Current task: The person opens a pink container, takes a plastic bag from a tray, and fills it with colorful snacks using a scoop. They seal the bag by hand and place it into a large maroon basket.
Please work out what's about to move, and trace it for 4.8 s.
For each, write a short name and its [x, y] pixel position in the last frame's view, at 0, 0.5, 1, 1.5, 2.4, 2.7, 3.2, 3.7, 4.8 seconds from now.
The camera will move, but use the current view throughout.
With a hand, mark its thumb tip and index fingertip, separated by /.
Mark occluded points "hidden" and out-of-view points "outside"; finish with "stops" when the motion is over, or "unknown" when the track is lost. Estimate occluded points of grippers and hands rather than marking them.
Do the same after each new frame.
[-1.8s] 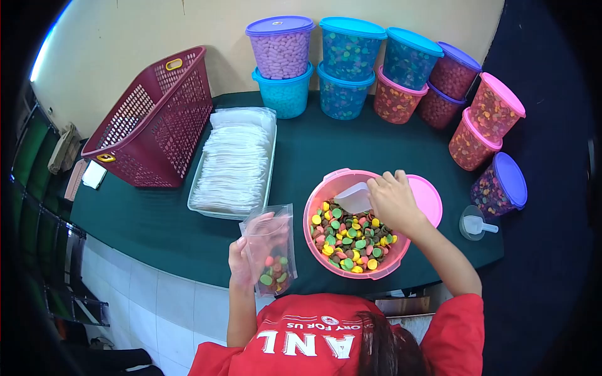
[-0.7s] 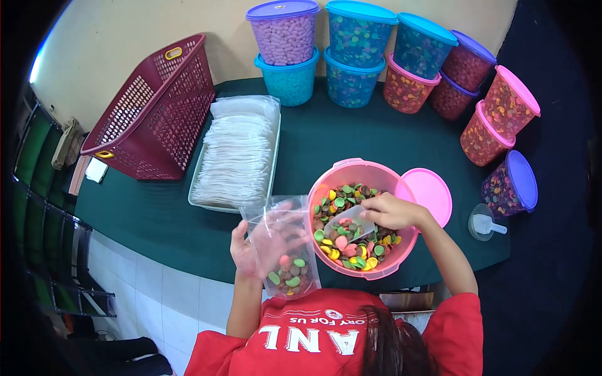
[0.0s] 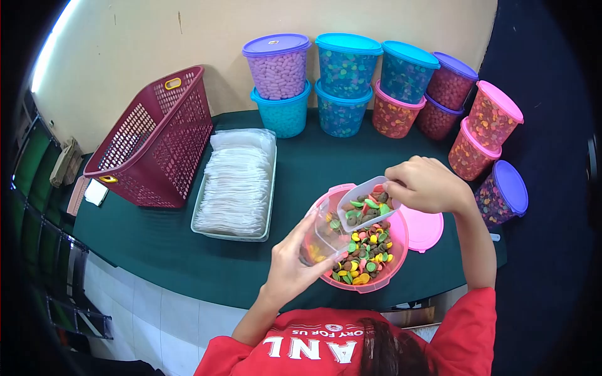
translucent plastic scoop: [368, 204] [388, 202] [378, 245] [353, 243] [348, 248] [356, 222] [355, 219] [354, 218] [362, 223]
clear zip bag: [322, 242] [284, 252] [284, 268] [301, 272] [298, 276] [306, 280] [323, 282] [322, 283] [329, 286]
left hand: [331, 255]/[314, 210] [280, 245]/[275, 212] [250, 240]/[285, 231] [275, 243]/[296, 238] [267, 239]/[304, 241] [273, 238]/[318, 245] [309, 240]/[342, 246] [308, 239]/[340, 245] [317, 241]/[348, 249]
right hand: [390, 185]/[401, 193] [414, 194]/[419, 192] [391, 236]/[394, 233] [362, 235]/[368, 234] [358, 238]/[363, 240] [364, 214]/[372, 221] [366, 202]/[374, 202] [364, 202]/[373, 201] [372, 209]/[379, 208]

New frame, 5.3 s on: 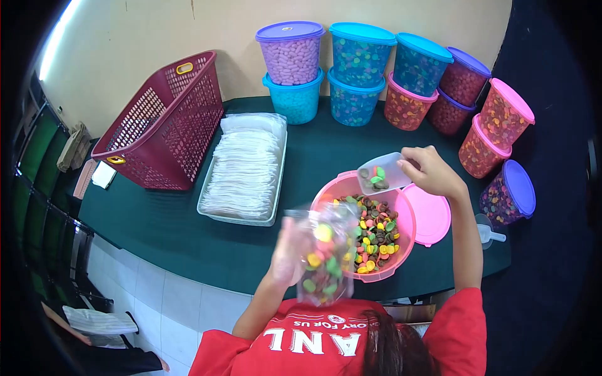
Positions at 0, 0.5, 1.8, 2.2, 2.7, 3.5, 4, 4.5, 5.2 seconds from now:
translucent plastic scoop: [385, 174] [375, 225] [358, 211] stops
clear zip bag: [325, 255] [325, 249] [338, 274] [332, 287] [279, 283] [316, 240] [314, 222] [135, 158] [150, 212]
large maroon basket: [163, 123] [163, 123] [163, 123] [163, 123] [163, 123] [152, 143] [135, 183] [136, 197] [142, 176]
left hand: [283, 215]/[328, 212] [291, 228]/[317, 211] [337, 257]/[339, 249] [317, 282]/[319, 279] [215, 270]/[221, 264] [118, 187]/[107, 180] [100, 255]/[91, 236] [91, 241]/[91, 233] [80, 200]/[79, 199]
right hand: [399, 166]/[409, 171] [385, 216]/[391, 219] [344, 255]/[344, 249] [339, 278]/[341, 273] [251, 270]/[246, 265] [257, 226]/[259, 224] [257, 207]/[257, 206] [74, 151]/[75, 148] [91, 181]/[93, 178]

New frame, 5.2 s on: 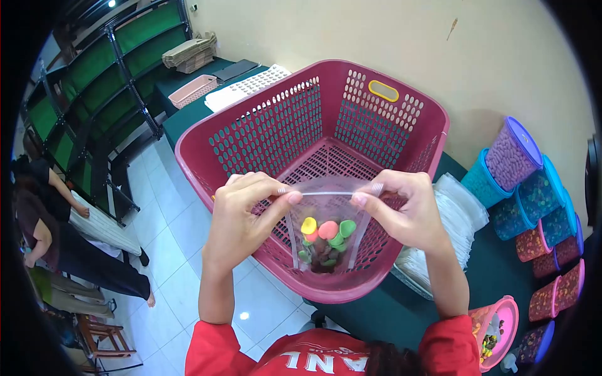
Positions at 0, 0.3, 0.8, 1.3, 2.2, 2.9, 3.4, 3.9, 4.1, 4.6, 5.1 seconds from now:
clear zip bag: [326, 226] [338, 236] stops
clear zip bag: hidden hidden hidden hidden hidden hidden hidden [425, 338] [447, 350] [475, 375] [484, 371]
tray of plastic bags: [445, 230] [445, 230] [445, 230] [445, 230] [445, 230] [437, 273] [432, 293] stops
left hand: [292, 197]/[285, 189] [241, 243]/[222, 194] [405, 351]/[406, 351] [441, 365]/[444, 361] [459, 353]/[460, 337] [419, 344]/[419, 330] [398, 339]/[398, 335] [404, 335]/[401, 322] [420, 352]/[416, 333] outside/[461, 370] [470, 373]/[471, 367]
right hand: [364, 193]/[367, 189] [387, 226]/[388, 204] [440, 339]/[439, 329] outside [477, 375]/[470, 374] [438, 365]/[438, 360] [416, 359]/[424, 354] [445, 343]/[445, 343] [466, 354]/[462, 353] outside/[490, 373] outside

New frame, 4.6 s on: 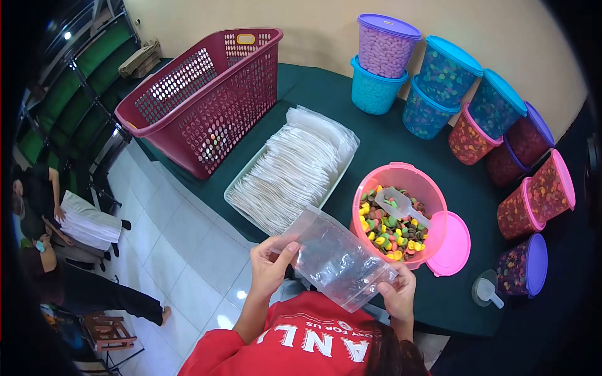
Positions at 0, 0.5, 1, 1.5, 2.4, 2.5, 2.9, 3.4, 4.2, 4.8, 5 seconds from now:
translucent plastic scoop: [397, 204] [397, 204] [397, 204] [397, 204] [397, 204] [397, 204] [397, 204] [397, 204] [396, 203] [405, 178] [395, 181]
clear zip bag: [334, 258] [366, 262] [342, 263] [308, 252] [340, 242] [343, 241] [355, 239] [335, 238] [344, 238] stops
left hand: [294, 245]/[297, 238] [323, 251]/[325, 243] [366, 304]/[396, 260] [350, 271]/[351, 253] [309, 227]/[312, 213] [309, 228]/[311, 217] [298, 227]/[298, 225] [352, 284]/[372, 227] [345, 264]/[358, 220] [340, 267]/[363, 224] [342, 264]/[363, 220]
right hand: [381, 284]/[383, 270] [399, 288]/[400, 284] [378, 291]/[383, 291] [362, 262]/[370, 259] [381, 261]/[384, 257] [380, 258]/[383, 257] [396, 260]/[395, 259] [363, 263]/[362, 256] [404, 220]/[415, 198] [419, 187]/[413, 176] [408, 190]/[401, 182]

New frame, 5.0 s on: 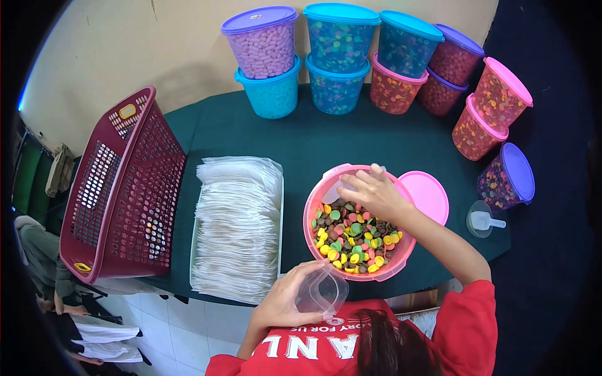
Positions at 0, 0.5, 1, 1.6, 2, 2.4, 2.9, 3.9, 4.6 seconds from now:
translucent plastic scoop: [337, 192] [341, 226] [352, 237] [377, 214] [375, 226] [410, 232] [393, 240] [339, 222] [351, 242]
clear zip bag: [320, 292] [318, 294] [313, 287] [306, 260] [333, 251] [308, 263] [267, 276] [285, 279] [285, 278]
left hand: [328, 316]/[324, 264] [330, 320]/[324, 265] [329, 308]/[315, 257] [337, 279]/[312, 234] [370, 268]/[349, 217] [329, 279]/[297, 231] [229, 281]/[258, 232] [256, 281]/[284, 236] [270, 285]/[285, 236]
right hand: [355, 195]/[344, 193] [364, 235]/[341, 218] [371, 251]/[350, 227] [403, 220]/[381, 190] [396, 250]/[392, 211] [439, 248]/[440, 224] [413, 250]/[400, 223] [363, 222]/[344, 209] [366, 257]/[351, 228]

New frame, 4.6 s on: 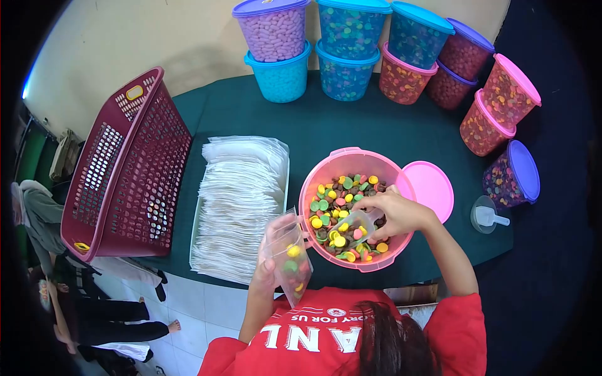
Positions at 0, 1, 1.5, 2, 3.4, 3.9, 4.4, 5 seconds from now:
translucent plastic scoop: [356, 225] [347, 210] [345, 179] [337, 208] [343, 203] stops
clear zip bag: [287, 257] [335, 231] [274, 248] [274, 253] [340, 243] [342, 249] [347, 260] [355, 280]
left hand: [270, 262]/[289, 214] [356, 251]/[329, 195] [224, 223]/[283, 203] [245, 245]/[270, 203] [348, 273]/[343, 243] [332, 246]/[327, 223] [323, 239]/[325, 238] [351, 261]/[350, 254]
right hand: [371, 241]/[357, 210] [382, 224]/[365, 204] [366, 186]/[350, 170] [355, 222]/[342, 186] [361, 227]/[359, 217] [370, 229]/[365, 220] [377, 226]/[364, 225] [368, 256]/[366, 249]

